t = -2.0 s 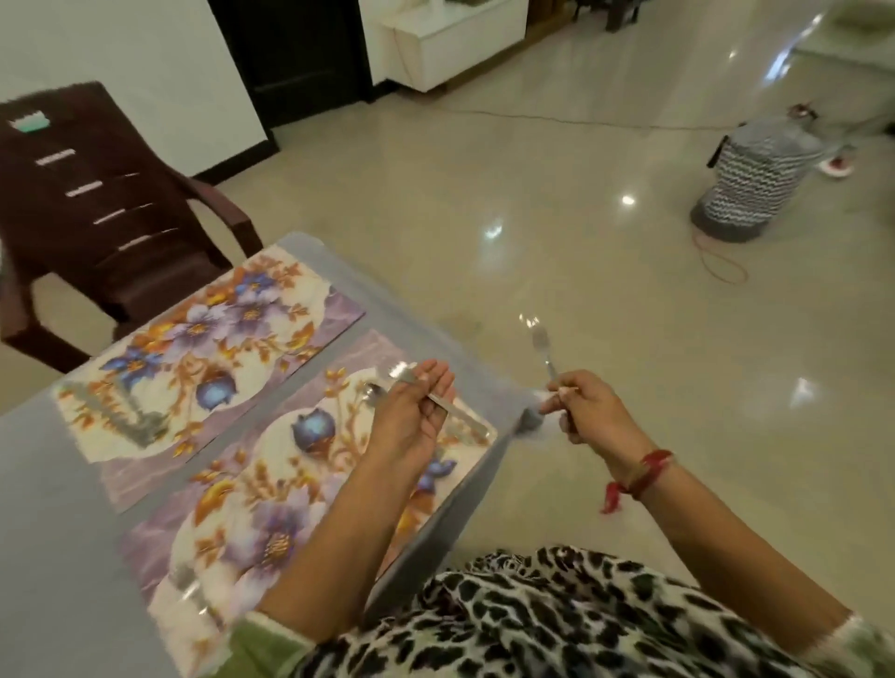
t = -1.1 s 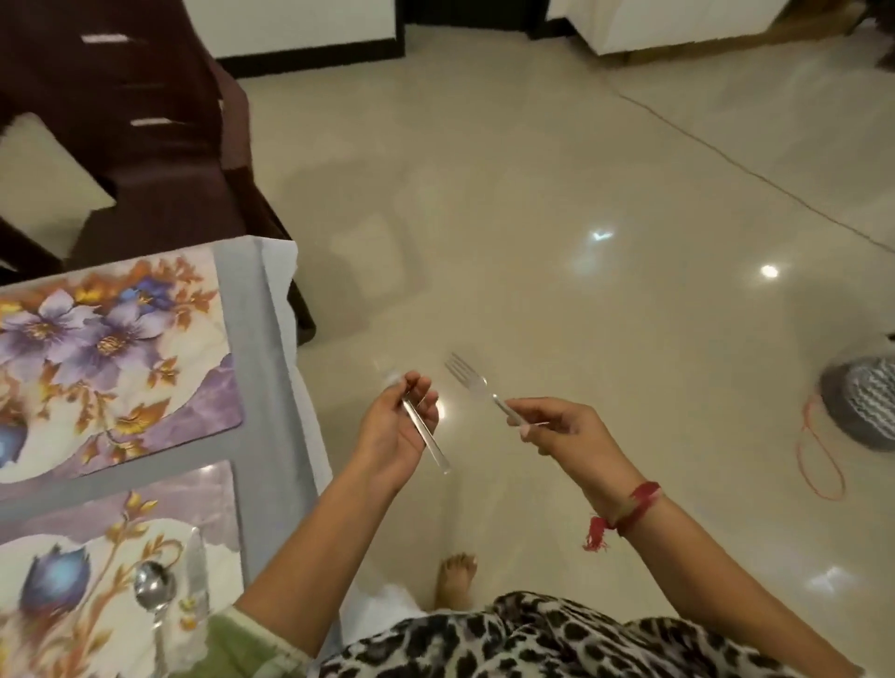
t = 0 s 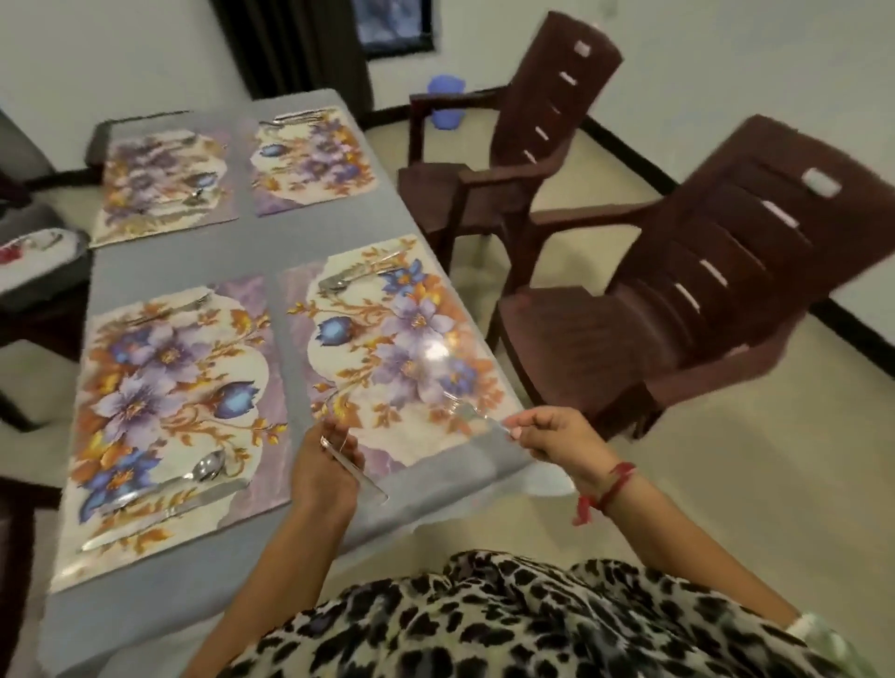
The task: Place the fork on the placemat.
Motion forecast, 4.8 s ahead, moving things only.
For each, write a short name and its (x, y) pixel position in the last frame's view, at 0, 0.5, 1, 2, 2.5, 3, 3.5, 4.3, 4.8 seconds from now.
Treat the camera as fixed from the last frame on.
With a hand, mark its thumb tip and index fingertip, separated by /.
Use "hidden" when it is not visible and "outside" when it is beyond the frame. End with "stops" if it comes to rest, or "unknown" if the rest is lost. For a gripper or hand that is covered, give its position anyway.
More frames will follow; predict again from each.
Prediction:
steel fork: (482, 417) (431, 402) (419, 425) (414, 427) (414, 427) (414, 427) (414, 427) hidden hidden
steel fork: (350, 466) (359, 477) (427, 515) (395, 327) (318, 169) (315, 179) (315, 185) (326, 178) (326, 178)
left hand: (331, 423)/(338, 423) (311, 461)/(322, 453) (392, 520)/(404, 499) (353, 336)/(345, 318) (327, 215)/(321, 215) (324, 214)/(323, 202) (318, 220)/(317, 209) (279, 128)/(280, 126) (275, 127)/(272, 120)
right hand: (515, 440)/(505, 430) (461, 393)/(444, 397) (448, 415)/(451, 414) (399, 339)/(393, 331) (327, 169)/(323, 180) (326, 179)/(329, 186) (322, 180)/(318, 185) (307, 108)/(299, 107) (286, 64)/(278, 60)

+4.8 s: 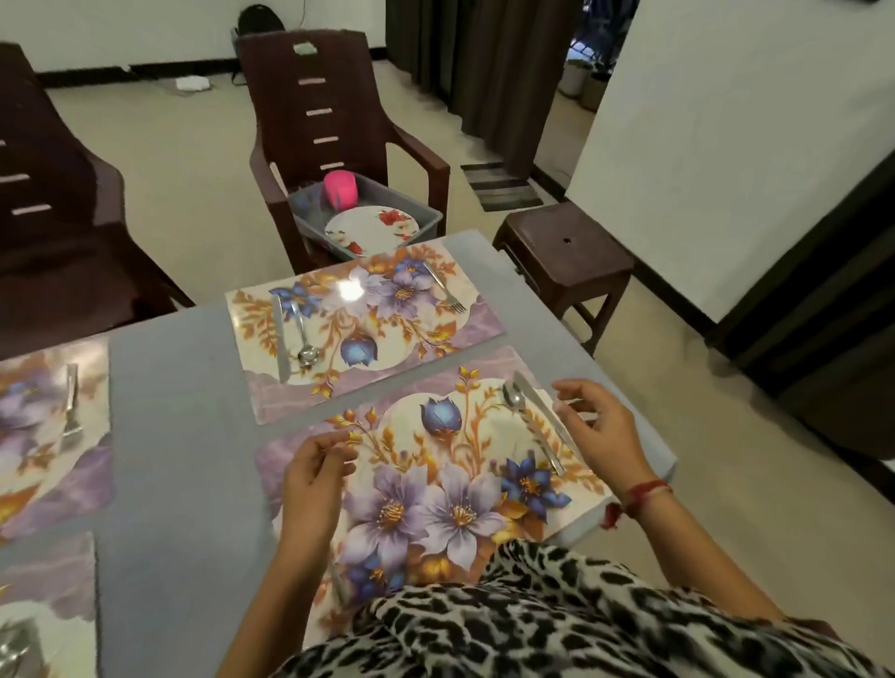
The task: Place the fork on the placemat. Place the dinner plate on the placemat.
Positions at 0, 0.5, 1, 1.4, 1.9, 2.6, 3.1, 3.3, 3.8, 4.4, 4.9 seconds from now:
white plate with red roses: (371, 231) (371, 231) (371, 231) (371, 231) (371, 231) (371, 231) (371, 231) (371, 231) (373, 230) (373, 205) (379, 120)
left hand: (341, 450)/(353, 440) (565, 344)/(561, 347) (540, 312)/(546, 311) (561, 303)/(566, 300) (580, 242)/(579, 238) (457, 183)/(458, 177) (396, 178)/(378, 183) (383, 196)/(353, 193) (381, 242)/(353, 242) (376, 228)/(349, 233) (352, 150)/(314, 161)
right hand: (556, 404)/(552, 390) (635, 323)/(630, 317) (627, 285)/(623, 274) (618, 270)/(612, 256) (622, 199)/(613, 194) (496, 143)/(492, 138) (411, 159)/(403, 153) (380, 184)/(370, 171) (371, 214)/(369, 212) (363, 179)/(368, 184) (383, 93)/(382, 102)

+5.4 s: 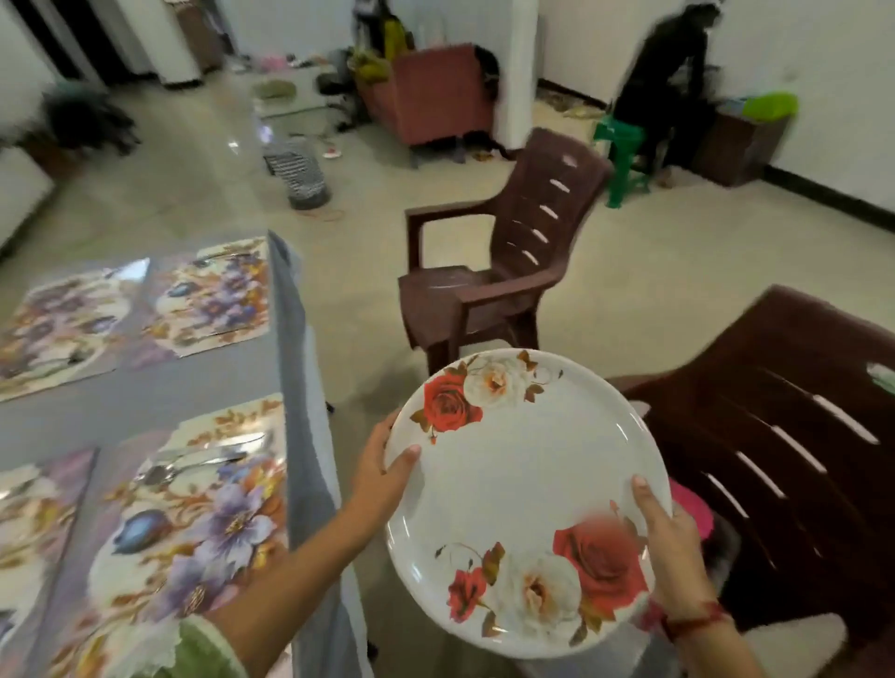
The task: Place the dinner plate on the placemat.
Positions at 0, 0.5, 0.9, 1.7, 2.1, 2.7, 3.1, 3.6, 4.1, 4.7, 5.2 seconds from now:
white plate with red roses: (527, 500) (286, 559) (217, 578) (198, 548) (194, 551) (133, 521) (187, 342) (217, 276) (217, 276) (195, 217) (197, 174)
left hand: (426, 437)/(412, 410) (149, 620)/(110, 604) outside outside outside (36, 657)/(20, 677) (139, 391)/(127, 392) (190, 305)/(183, 307) (198, 313)/(198, 311) (144, 227)/(133, 224) (158, 182)/(151, 180)
right hand: (638, 482)/(624, 480) (352, 457)/(357, 457) (254, 460)/(253, 463) (178, 471)/(193, 467) (186, 476)/(191, 463) (146, 429)/(148, 427) (192, 298)/(194, 299) (217, 247)/(218, 247) (212, 246)/(216, 248) (209, 192)/(210, 194) (211, 159)/(205, 156)

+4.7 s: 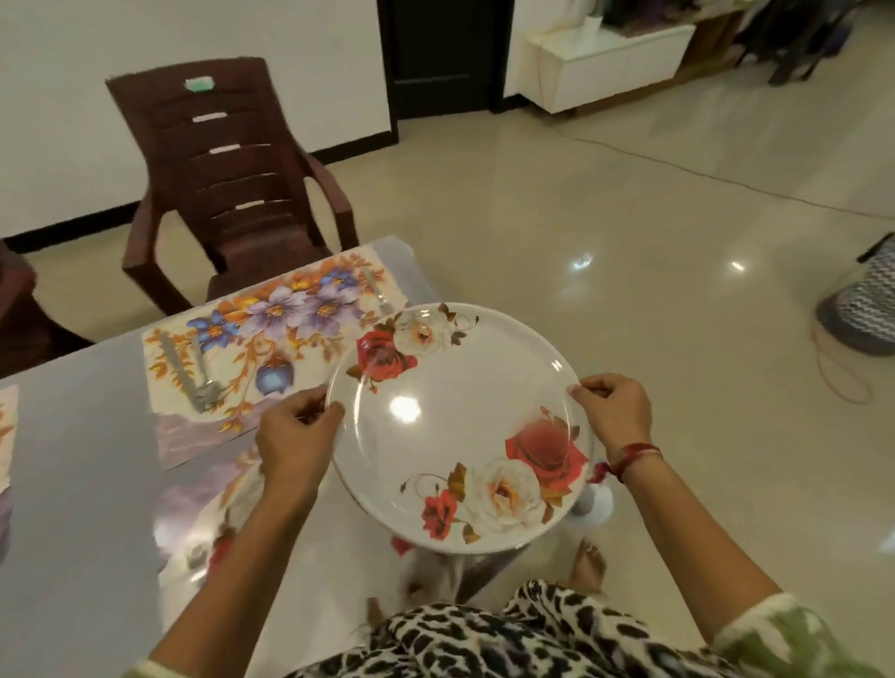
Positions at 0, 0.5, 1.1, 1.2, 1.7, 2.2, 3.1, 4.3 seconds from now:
white plate with red roses: (459, 426) (613, 326) (505, 255) (483, 241) (390, 226) (334, 270) (321, 337) (24, 427)
left hand: (339, 403)/(340, 381) (543, 293)/(542, 280) (443, 256)/(431, 254) (423, 247)/(411, 246) (360, 240)/(343, 244) (365, 278)/(367, 275) (382, 349)/(369, 342) (90, 406)/(83, 408)
right hand: (571, 384)/(573, 385) (710, 291)/(707, 283) (563, 192)/(556, 188) (532, 172)/(525, 168) (396, 159)/(392, 156) (293, 216)/(289, 213) (239, 301)/(247, 299) outside

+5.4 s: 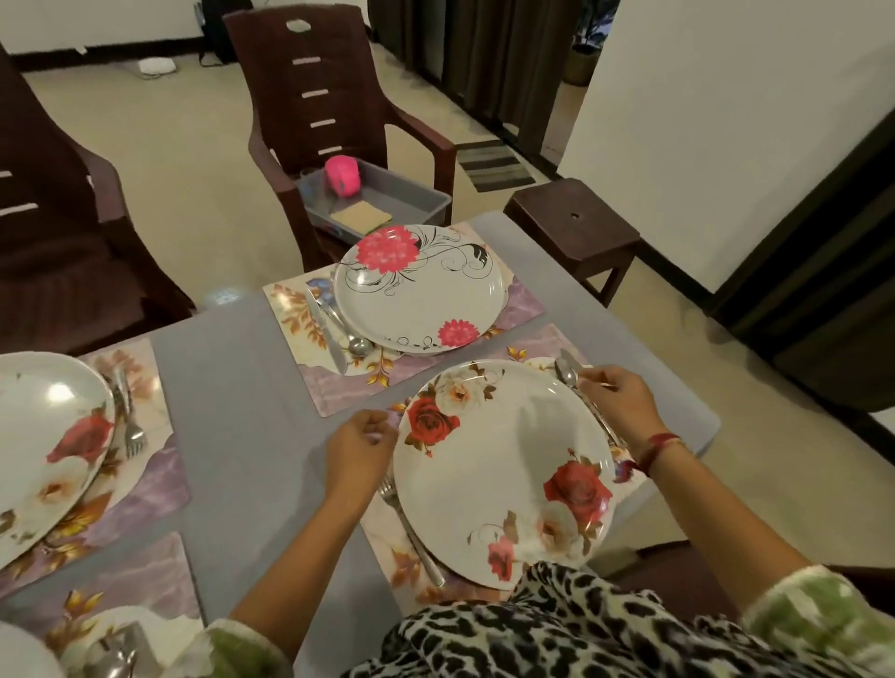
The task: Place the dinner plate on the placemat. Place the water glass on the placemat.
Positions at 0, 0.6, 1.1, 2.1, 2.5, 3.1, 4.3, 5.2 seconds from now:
left hand: (390, 423)/(390, 416) (516, 330)/(508, 320) (642, 278)/(599, 274) (607, 179)/(606, 169) (528, 175)/(525, 164) (419, 132)/(411, 125) (311, 170)/(295, 176) (322, 185)/(292, 187)
right hand: (578, 378)/(576, 376) (601, 284)/(594, 280) (653, 258)/(644, 251) (630, 148)/(623, 146) (552, 135)/(548, 130) (437, 108)/(428, 104) (345, 159)/(330, 152) (333, 181)/(317, 160)

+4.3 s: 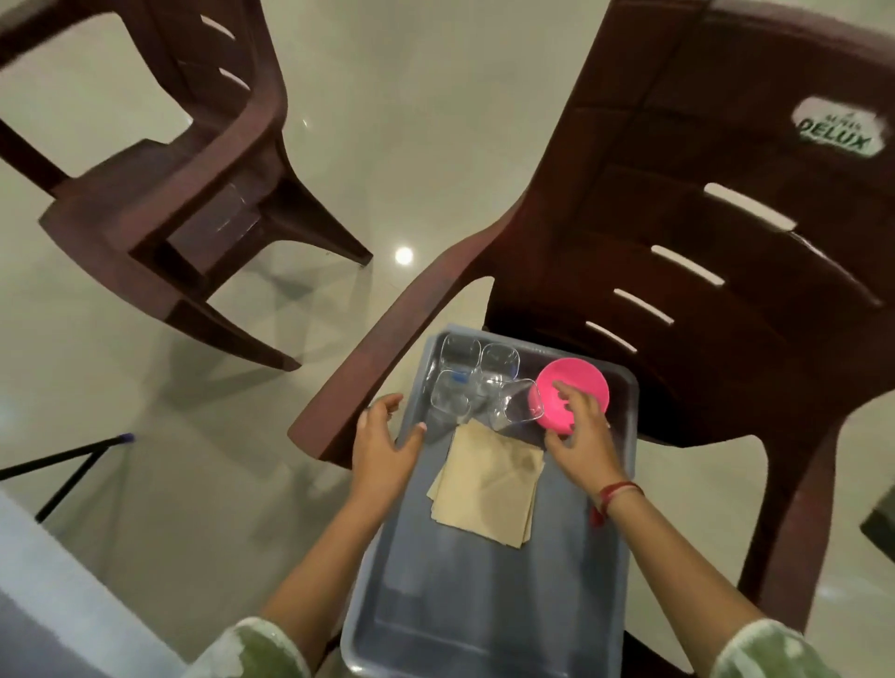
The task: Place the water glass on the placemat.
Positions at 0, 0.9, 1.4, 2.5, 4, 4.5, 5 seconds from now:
clear square water glass: (513, 404) (513, 405) (547, 425) outside outside outside outside
clear square water glass: (453, 396) (455, 396) (428, 429) outside hidden hidden outside
left hand: (424, 424)/(401, 395) (473, 410)/(437, 362) (463, 461)/(421, 403) unknown
right hand: (545, 435)/(554, 387) (498, 423)/(539, 355) (516, 461)/(573, 379) outside outside outside outside

